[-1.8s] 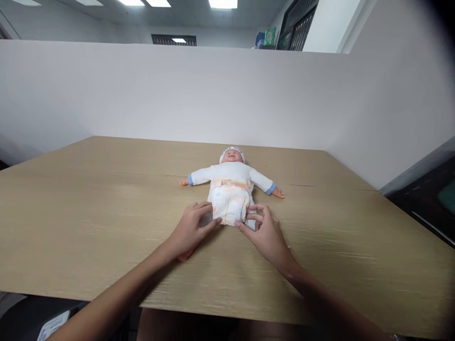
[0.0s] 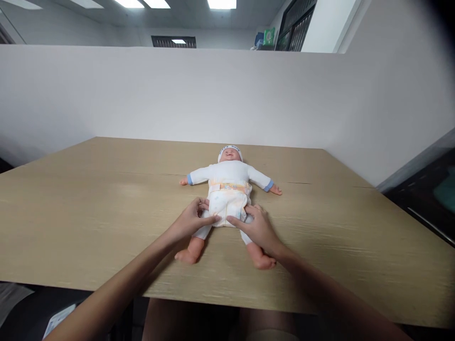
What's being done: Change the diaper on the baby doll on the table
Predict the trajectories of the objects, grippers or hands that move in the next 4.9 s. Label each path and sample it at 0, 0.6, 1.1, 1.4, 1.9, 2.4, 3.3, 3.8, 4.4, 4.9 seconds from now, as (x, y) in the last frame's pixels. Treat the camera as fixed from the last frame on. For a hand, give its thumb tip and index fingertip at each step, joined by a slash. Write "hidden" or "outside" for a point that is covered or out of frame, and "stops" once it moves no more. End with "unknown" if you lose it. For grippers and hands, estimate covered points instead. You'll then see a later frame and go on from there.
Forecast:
left hand: (220, 217)/(211, 207) (224, 220)/(224, 217) (224, 217)/(216, 216) (225, 218)/(220, 217) (220, 230)/(218, 220) (215, 227)/(218, 215) (208, 213)/(218, 213) (211, 201)/(221, 204) (212, 198)/(216, 206) (212, 199)/(207, 210)
right hand: (230, 216)/(240, 219) (232, 212)/(233, 212) (230, 222)/(232, 214) (229, 222)/(231, 214) (232, 228)/(241, 224) (235, 229)/(238, 222) (239, 232)/(242, 222) (239, 207)/(241, 217) (239, 204)/(235, 206) (242, 201)/(237, 205)

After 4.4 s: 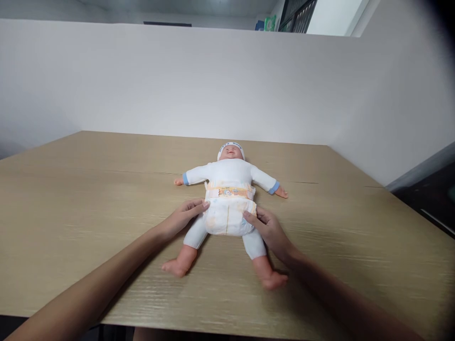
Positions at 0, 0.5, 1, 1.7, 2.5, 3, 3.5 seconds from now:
baby doll in white outfit: (230, 181) (230, 181) (230, 181) (230, 181) (237, 184) outside outside
white diaper with orange pattern: (230, 210) (230, 211) (231, 213) (230, 211) (247, 226) outside hidden
left hand: (211, 203)/(217, 212) (212, 203)/(206, 216) (207, 204)/(203, 216) (198, 183)/(194, 171) (213, 193)/(208, 180) unknown
right hand: (244, 211)/(238, 211) (246, 207)/(240, 210) (254, 208)/(251, 219) (265, 187)/(268, 174) (258, 196)/(256, 185) outside outside

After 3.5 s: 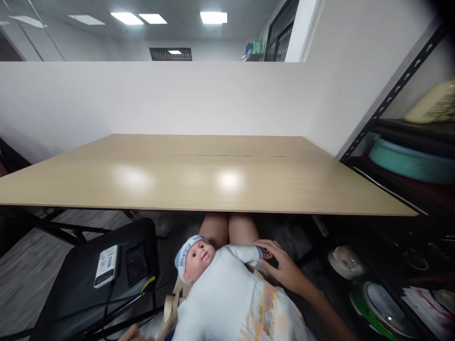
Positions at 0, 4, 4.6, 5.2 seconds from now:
white diaper with orange pattern: (277, 314) (277, 314) (277, 314) (277, 324)
left hand: (214, 287)/(218, 271) (246, 254)/(241, 265) (247, 255)/(243, 264) (251, 330)/(260, 307)

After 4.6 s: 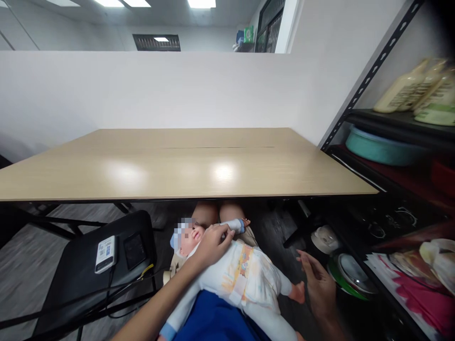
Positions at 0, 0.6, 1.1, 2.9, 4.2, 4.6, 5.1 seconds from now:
baby doll in white outfit: (224, 267) (222, 263) (220, 262) (196, 265) (183, 268) (201, 280) (204, 279)
white diaper with orange pattern: (252, 277) (254, 278) (255, 278) (252, 282) (238, 234) (243, 232) (243, 232)
left hand: (233, 232)/(230, 240) (234, 285)/(241, 269) (240, 291)/(244, 284) (233, 294)/(225, 274) (205, 329)/(200, 299) (259, 311)/(257, 311) (276, 313)/(273, 309)
right hand: (303, 256)/(299, 253) (255, 253)/(252, 247) (249, 245)/(248, 248) (268, 300)/(255, 270) (238, 215)/(244, 214) (219, 248)/(214, 248) (199, 276)/(196, 243)

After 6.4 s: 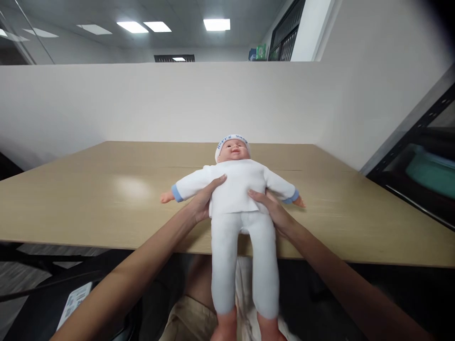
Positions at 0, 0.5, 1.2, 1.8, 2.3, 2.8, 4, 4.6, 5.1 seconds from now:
baby doll in white outfit: (240, 201) (229, 178) (228, 163) stops
white diaper with orange pattern: (245, 298) (245, 298) (245, 298) (245, 298) (245, 298) (245, 298) (245, 298) (245, 298) (261, 323)
left hand: (226, 176)/(234, 180) (224, 168)/(228, 171) (224, 156)/(228, 156) (224, 156)/(226, 156) (223, 158)/(225, 158) (223, 157)/(225, 158) (223, 161)/(222, 158) (211, 224)/(209, 210) (246, 320)/(248, 329)
right hand: (248, 189)/(244, 178) (234, 169)/(235, 168) (233, 156)/(234, 158) (236, 160)/(237, 159) unknown

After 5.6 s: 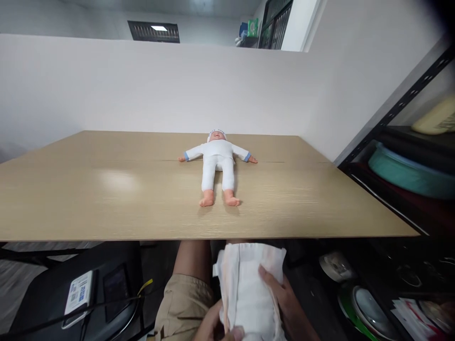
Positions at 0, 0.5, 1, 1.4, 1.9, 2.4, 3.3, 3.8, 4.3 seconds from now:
white diaper with orange pattern: (249, 296) (227, 264) (221, 242) (219, 230) (220, 228) (222, 230) (216, 194) (212, 201) (214, 189)
left hand: (238, 333)/(240, 302) (216, 234)/(219, 250) (209, 251)/(211, 249) (200, 191)/(225, 183) (218, 195)/(230, 192) (226, 165)/(234, 155) (221, 147)/(228, 138) (222, 146)/(228, 136) (218, 141)/(223, 131)
right hand: (261, 267)/(255, 266) (261, 207)/(268, 203) (217, 241)/(210, 219) (214, 240)/(209, 218) (215, 241)/(209, 217) (209, 219)/(207, 202) (204, 182)/(205, 170) (201, 186)/(203, 174) (202, 175)/(207, 164)

